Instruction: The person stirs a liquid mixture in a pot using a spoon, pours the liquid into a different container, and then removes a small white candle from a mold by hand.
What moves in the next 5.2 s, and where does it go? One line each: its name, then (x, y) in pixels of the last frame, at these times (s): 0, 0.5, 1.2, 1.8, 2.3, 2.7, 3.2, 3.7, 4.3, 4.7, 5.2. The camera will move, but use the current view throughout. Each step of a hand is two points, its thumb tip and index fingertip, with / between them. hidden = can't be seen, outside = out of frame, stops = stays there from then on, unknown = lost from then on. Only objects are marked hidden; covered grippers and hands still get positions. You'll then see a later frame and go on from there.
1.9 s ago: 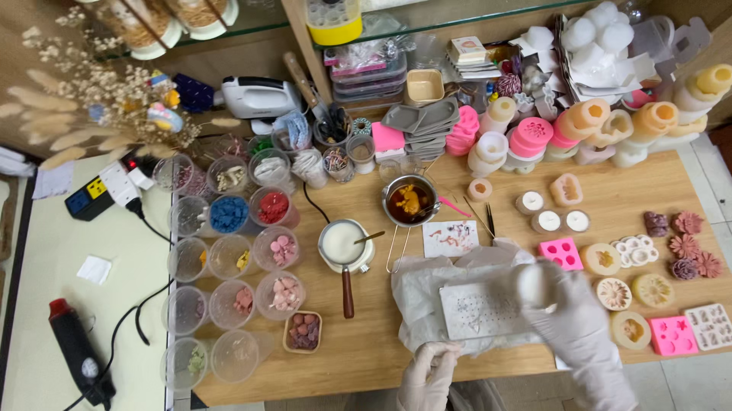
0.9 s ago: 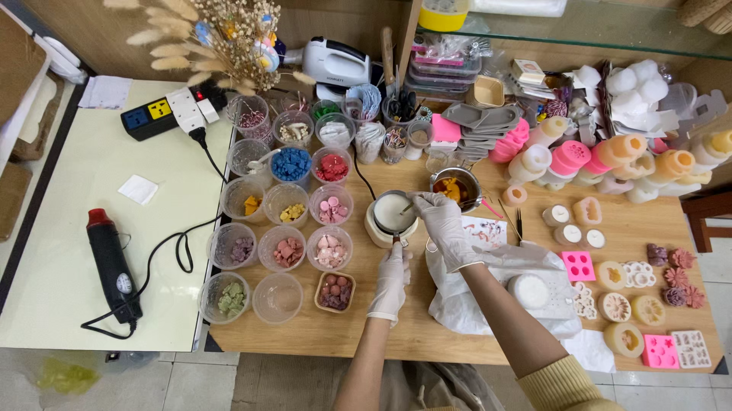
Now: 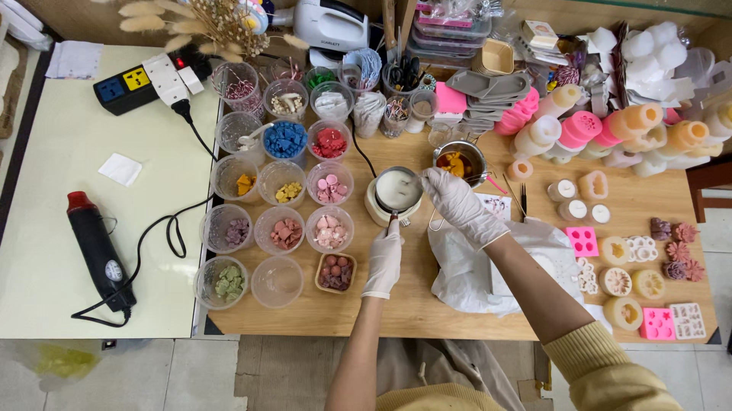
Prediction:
right hand: (423, 183)/(423, 180) (428, 194)/(427, 189) (421, 195)/(420, 189) (423, 200)/(422, 192) (427, 191)/(428, 189) (407, 188)/(409, 186) (413, 179)/(413, 178) (429, 193)/(417, 185) (425, 208)/(418, 202) (439, 218)/(419, 195) (424, 207)/(418, 192)

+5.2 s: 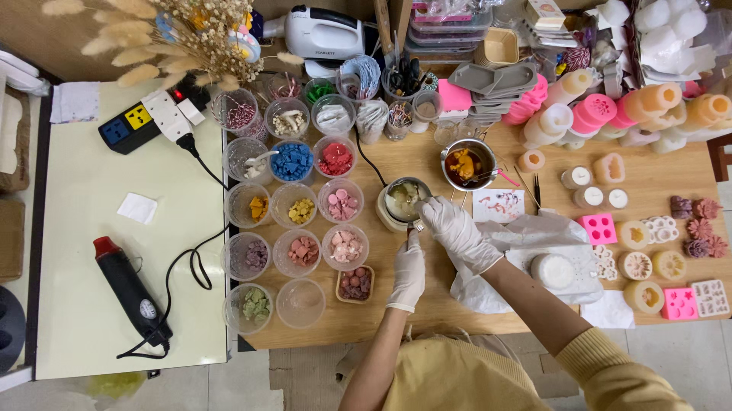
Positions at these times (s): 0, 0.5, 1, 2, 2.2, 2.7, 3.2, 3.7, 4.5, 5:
gold metal spoon: (417, 196) (421, 199) (414, 198) (410, 193) (412, 212) (414, 205) (419, 204) (419, 201) (424, 196) (419, 201)
left hand: (413, 232)/(425, 246) (416, 232)/(428, 246) (416, 232)/(429, 240) (409, 231)/(417, 250) (407, 232)/(417, 251) (407, 230)/(414, 250) (407, 231)/(413, 252) stops
right hand: (428, 218)/(421, 206) (440, 226)/(423, 208) (431, 213)/(430, 209) (427, 208)/(417, 202) (425, 211)/(426, 206) (430, 212)/(423, 203) (431, 209)/(435, 203) (432, 206)/(434, 200) (434, 201)/(436, 197) (424, 197)/(427, 192)

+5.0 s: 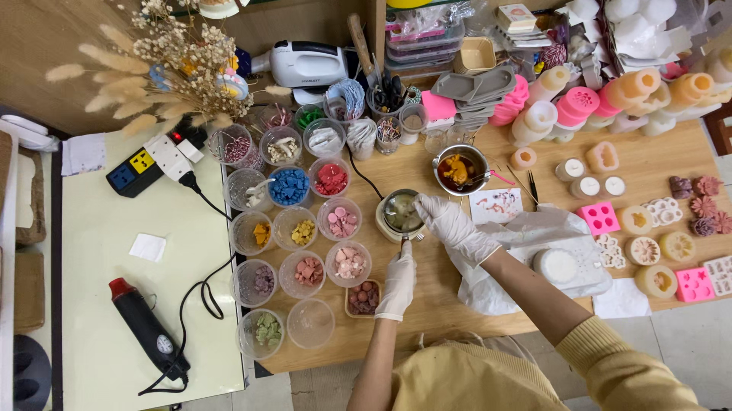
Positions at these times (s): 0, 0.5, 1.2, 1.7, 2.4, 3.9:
gold metal spoon: (413, 209) (418, 207) hidden hidden (423, 202) (417, 225)
right hand: (417, 204)/(420, 199) (425, 207)/(430, 202) (423, 207)/(425, 202) (424, 198)/(427, 196) (429, 202)/(430, 201) (436, 239)/(429, 231)

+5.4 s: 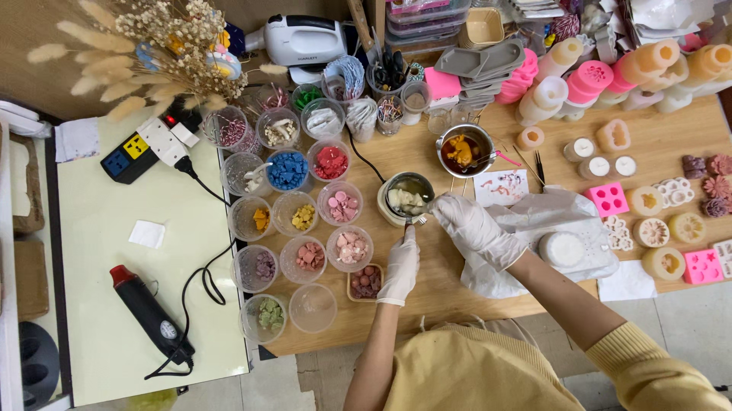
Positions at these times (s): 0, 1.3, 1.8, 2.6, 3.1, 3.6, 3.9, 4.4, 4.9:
gold metal spoon: (421, 209) (425, 198) (417, 199) (423, 200) (423, 200) (430, 199) (425, 201) (431, 192) (426, 194)
right hand: (439, 210)/(438, 208) (446, 188)/(442, 190) (428, 208)/(428, 202) (439, 209)/(432, 197) (438, 204)/(438, 200) (448, 201)/(441, 196) (438, 199)/(437, 194) (452, 201)/(446, 197) (440, 205)/(433, 201)

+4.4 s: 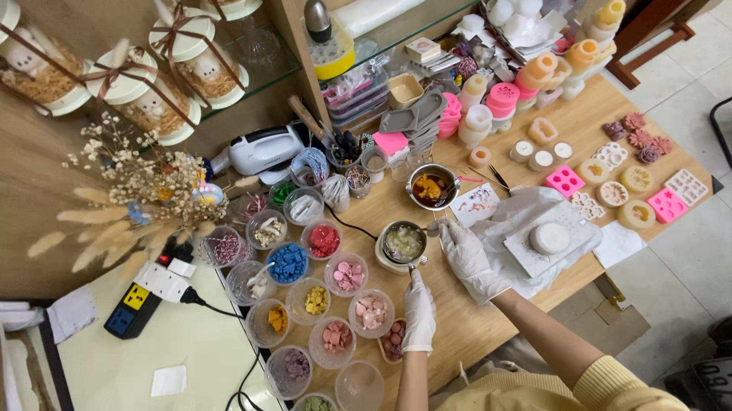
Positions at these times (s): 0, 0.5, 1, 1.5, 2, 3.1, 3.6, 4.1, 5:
small saucepan with wooden handle: (403, 243) (399, 239) (410, 240) (380, 258) (395, 260) (429, 178) stops
steel melting pot with wire handle: (432, 187) (432, 187) (435, 186) (432, 194) (409, 246) (399, 231) (399, 231) (399, 231) (399, 238)
gold metal spoon: (421, 231) (416, 235) (431, 236) (418, 246) (434, 248) (451, 174) (442, 176) stops
silver metal spoon: (448, 188) (448, 188) (453, 189) (449, 187) (424, 237) (414, 224) stops
left hand: (413, 267)/(420, 289) (408, 267)/(417, 287) (414, 272)/(428, 293) (394, 304)/(417, 314) (405, 308)/(432, 329) (431, 202)/(442, 216) (422, 211)/(434, 219) (481, 252)/(468, 253) (414, 278)/(435, 269)
right hand: (441, 230)/(434, 229) (432, 238)/(424, 236) (429, 219)/(430, 226) (450, 234)/(457, 240) (429, 282)/(439, 291) (616, 234)/(604, 235) (605, 217)/(590, 223) (552, 212)/(536, 215) (419, 225)/(421, 216)

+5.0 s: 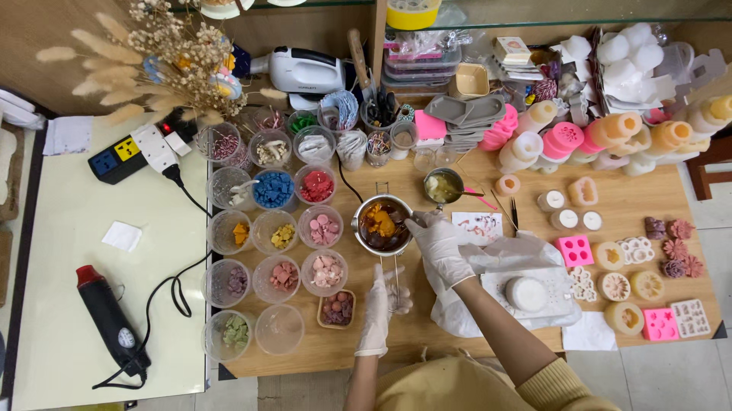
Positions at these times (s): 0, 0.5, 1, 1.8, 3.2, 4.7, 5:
silver metal spoon: (403, 223) (384, 227) (387, 208) hidden hidden (397, 234) (397, 234)
left hand: (377, 267)/(402, 269) (380, 264)/(401, 283) (377, 261)/(396, 280) (375, 258)/(395, 277) (374, 255)/(392, 276) (374, 260)/(393, 282) (372, 263)/(392, 286)
right hand: (409, 222)/(415, 214) (383, 221)/(391, 222) (391, 203)/(398, 210) (372, 217)/(365, 208) (389, 221)/(377, 215) (403, 257)/(387, 241) (389, 253)/(386, 248)

